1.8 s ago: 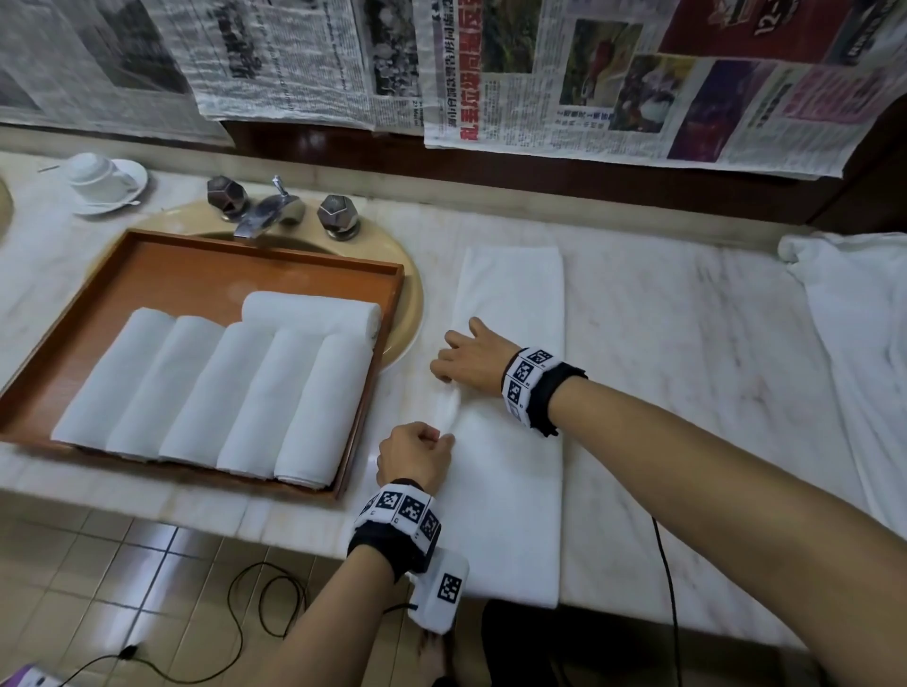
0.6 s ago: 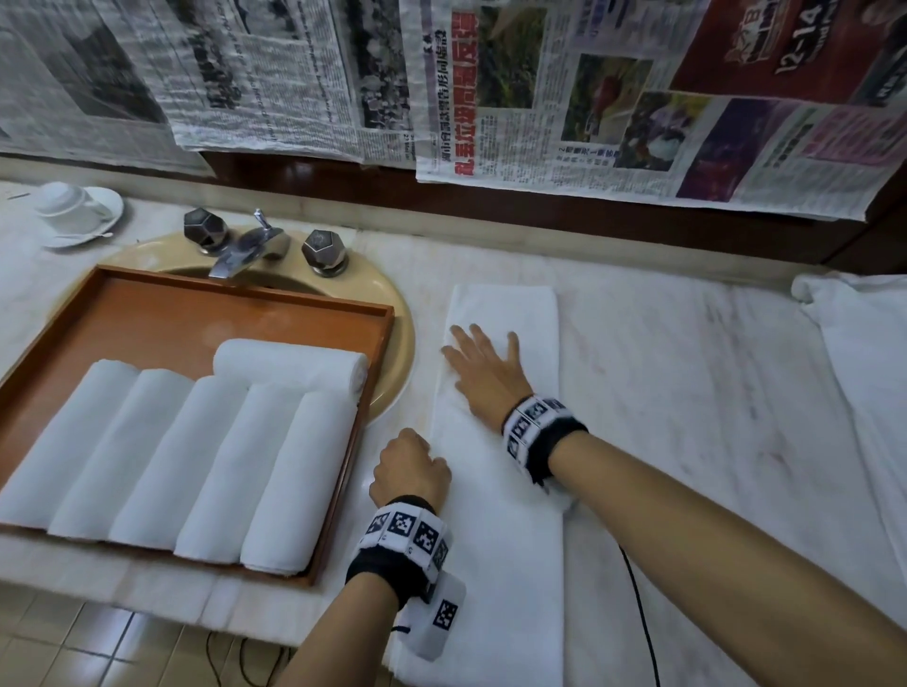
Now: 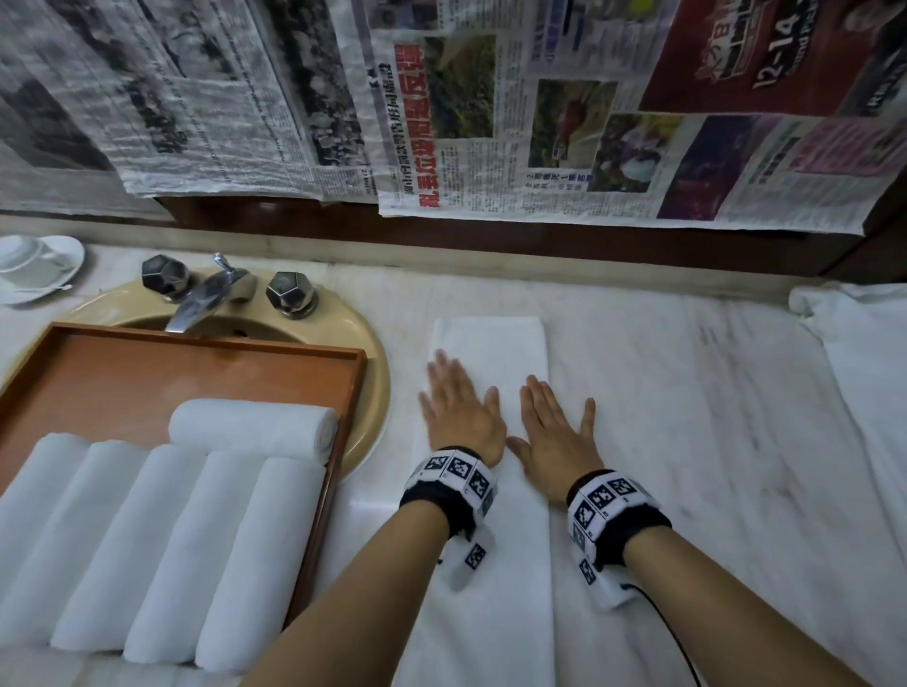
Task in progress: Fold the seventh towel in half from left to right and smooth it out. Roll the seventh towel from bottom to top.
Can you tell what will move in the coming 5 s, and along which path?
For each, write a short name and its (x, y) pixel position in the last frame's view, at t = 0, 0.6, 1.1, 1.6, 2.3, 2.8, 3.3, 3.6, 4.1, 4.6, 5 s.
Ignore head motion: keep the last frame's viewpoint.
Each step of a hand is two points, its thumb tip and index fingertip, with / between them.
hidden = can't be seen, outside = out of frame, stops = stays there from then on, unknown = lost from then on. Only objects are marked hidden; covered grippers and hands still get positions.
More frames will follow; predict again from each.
white hand towel: (503, 496) (517, 451) (518, 446) (524, 470) (517, 515) (515, 521) (514, 509) (517, 472) (514, 489) (513, 511) (512, 519)
left hand: (495, 388)/(463, 359) (500, 406)/(492, 368) (498, 340)/(492, 307) (519, 457)/(509, 409) (449, 523)/(435, 473) (493, 617)/(486, 551) (474, 546)/(465, 490) (500, 514)/(494, 460) (498, 630)/(495, 560) outside/(467, 624) (393, 654)/(409, 625)
right hand: (509, 433)/(526, 387) (550, 394)/(565, 356) (551, 334)/(561, 302) (535, 475)/(547, 426) (575, 562)/(599, 509) (525, 634)/(545, 567) (545, 557)/(565, 501) (526, 527)/(538, 471) (517, 625)/(532, 557) outside/(544, 621) outside

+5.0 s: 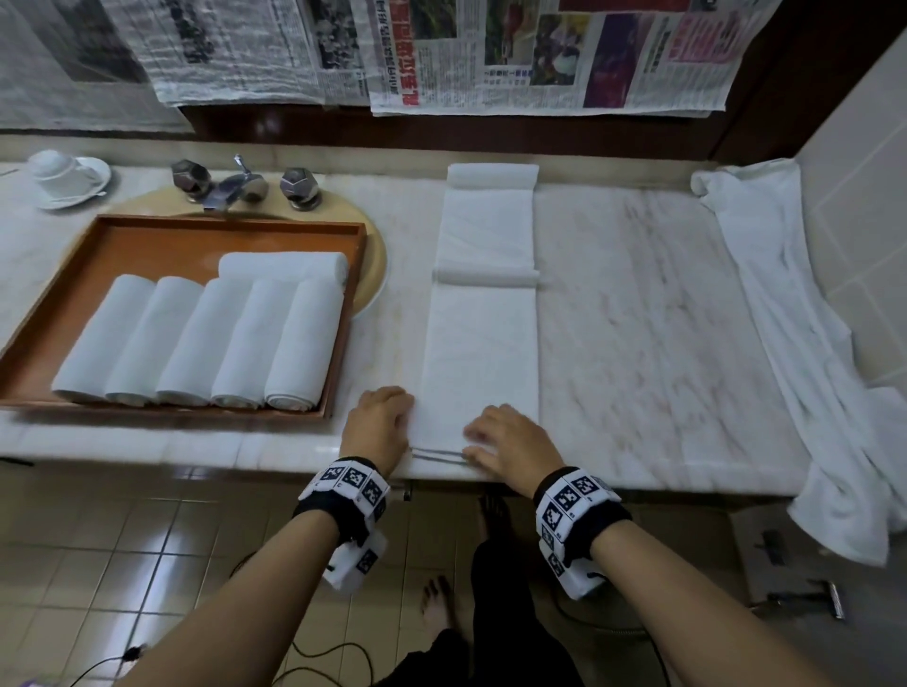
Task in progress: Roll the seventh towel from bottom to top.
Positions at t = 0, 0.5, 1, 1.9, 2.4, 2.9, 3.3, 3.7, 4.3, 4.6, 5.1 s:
white hand towel: (483, 305) (483, 303) (482, 305) (485, 306) (483, 323) (489, 323) (488, 304) (483, 294) (484, 299) stops
left hand: (403, 411)/(413, 398) (421, 438)/(421, 436) (398, 437)/(416, 435) (476, 353)/(459, 337) (447, 326)/(414, 306) (469, 315)/(458, 281) (466, 304)/(463, 274) (436, 337)/(420, 309) (444, 415)/(443, 381) (453, 461)/(448, 448) (434, 437)/(434, 431)
right hand: (465, 445)/(470, 431) (474, 426)/(474, 424) (476, 463)/(468, 462) (513, 377)/(516, 348) (510, 360)/(522, 323) (508, 356)/(522, 321) (509, 327)/(520, 295) (530, 367)/(552, 335) (509, 423)/(516, 380) (509, 467)/(510, 454) (536, 437)/(531, 433)

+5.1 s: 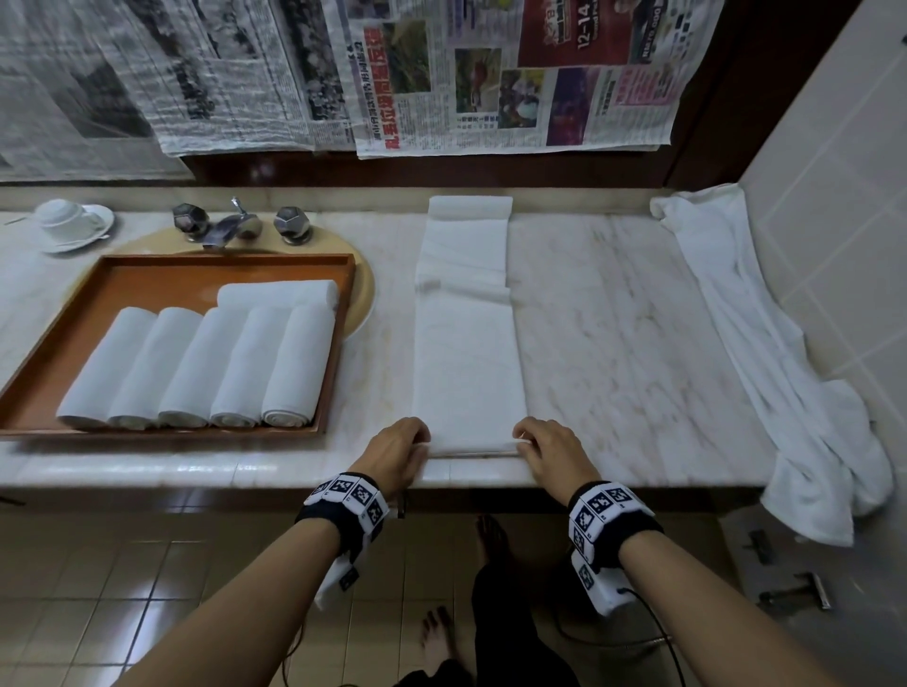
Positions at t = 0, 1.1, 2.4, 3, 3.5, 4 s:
left hand: (423, 447)/(423, 442) (430, 442)/(430, 437) (438, 431)/(433, 427) (431, 422)/(429, 418) (432, 419)/(440, 419) (439, 443)/(435, 433)
right hand: (520, 442)/(516, 439) (516, 455)/(509, 449) (510, 465)/(506, 449) (514, 422)/(506, 421) (519, 437)/(505, 430) (517, 443)/(499, 430)

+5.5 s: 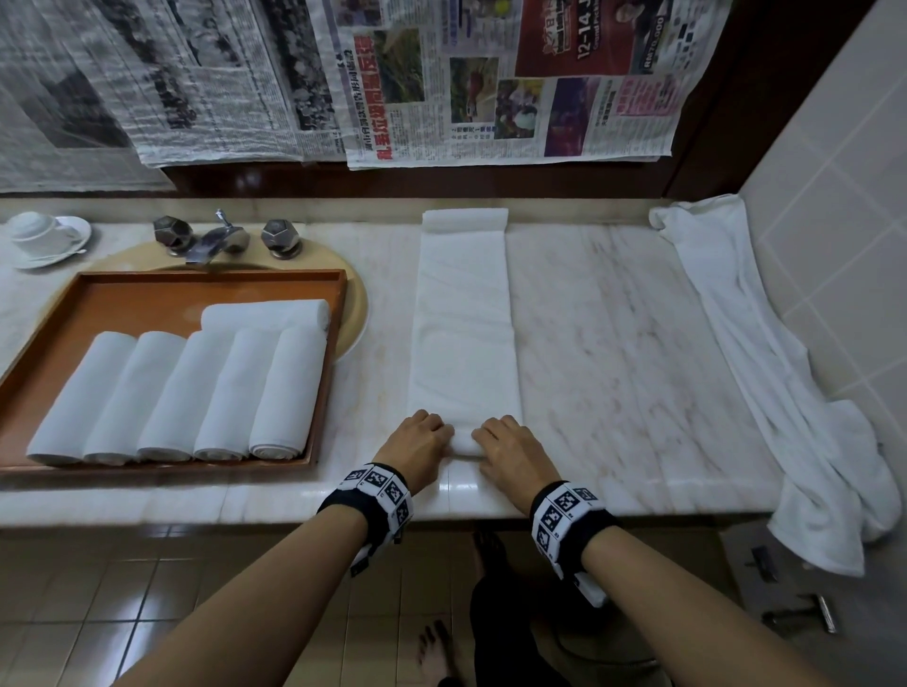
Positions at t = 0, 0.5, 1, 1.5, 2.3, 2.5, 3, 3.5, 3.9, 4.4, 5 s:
left hand: (440, 454)/(442, 449) (454, 461)/(456, 460) (458, 475)/(462, 458) (452, 449)/(463, 445) (456, 479)/(474, 449) (459, 449)/(469, 444) (458, 461)/(473, 438) (448, 456)/(467, 424) (452, 432)/(470, 411) (450, 442)/(467, 418) (451, 452)/(465, 424)
right hand: (493, 480)/(483, 463) (505, 457)/(484, 442) (501, 475)/(481, 448) (499, 451)/(479, 432) (502, 458)/(483, 440) (494, 471)/(483, 436) (496, 475)/(484, 433) (507, 452)/(483, 421) (492, 448)/(482, 416) stops

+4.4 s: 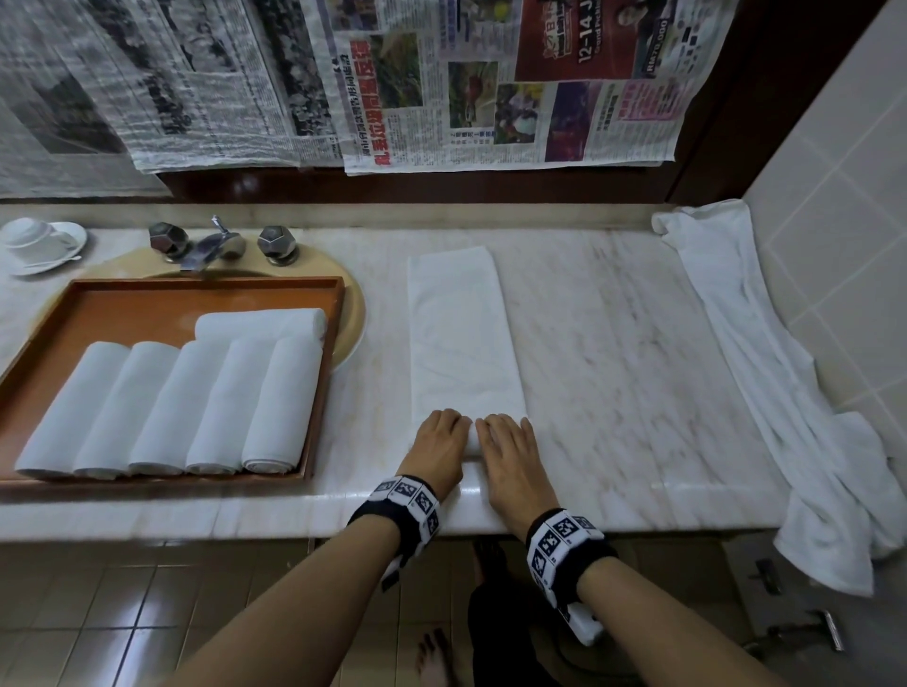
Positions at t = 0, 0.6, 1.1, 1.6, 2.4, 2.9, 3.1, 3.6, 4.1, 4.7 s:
white hand towel: (465, 363) (463, 370) (466, 381) (464, 389) (466, 388) (466, 391) (469, 387) (471, 398) (467, 410) (467, 417)
left hand: (448, 454)/(466, 430) (449, 465)/(463, 437) (453, 473)/(465, 444) (447, 485)/(462, 445) (452, 457)/(467, 433) (450, 463)/(467, 439) (453, 435)/(468, 416) (457, 435)/(471, 417) (458, 453)/(467, 432) (441, 498)/(454, 439)
right hand: (498, 463)/(482, 429) (494, 463)/(481, 435) (487, 470)/(478, 435) (495, 463)/(478, 436) (487, 469)/(478, 437) (487, 464)/(484, 428) (497, 459)/(484, 422) (503, 463)/(483, 433) (483, 467)/(478, 435) (474, 436)/(469, 419)

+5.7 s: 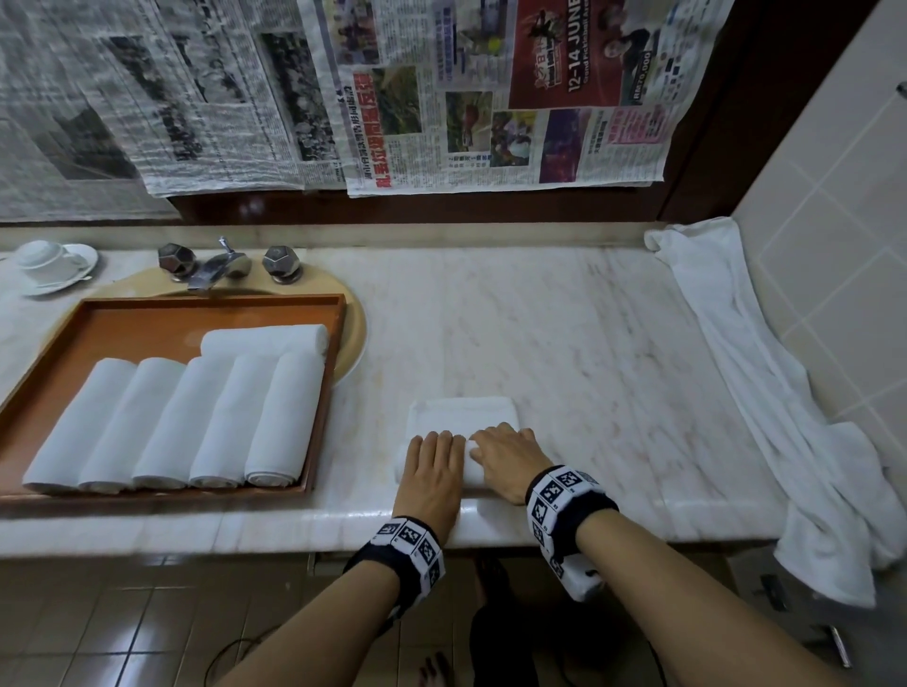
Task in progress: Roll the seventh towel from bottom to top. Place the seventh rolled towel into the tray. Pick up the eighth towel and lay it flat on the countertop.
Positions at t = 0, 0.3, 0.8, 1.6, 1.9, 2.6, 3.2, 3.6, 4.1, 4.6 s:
white hand towel: (465, 446) (469, 450) (469, 449) (476, 426) (441, 392) (109, 319) (140, 335) (156, 339) (102, 334) hidden
left hand: (442, 488)/(451, 447) (452, 469)/(450, 444) (446, 490)/(456, 426) (472, 461)/(462, 402) (438, 438)/(429, 389) (136, 359)/(138, 326) (168, 360)/(172, 347) (190, 360)/(201, 336) (255, 309)/(253, 312) (640, 367)/(639, 374)
right hand: (476, 448)/(475, 442) (488, 523)/(480, 458) (486, 469)/(474, 426) (464, 465)/(486, 415) (438, 435)/(452, 393) (239, 355)/(262, 315) (243, 362)/(266, 327) (244, 362)/(266, 326) (279, 326)/(294, 296) (649, 393)/(658, 372)

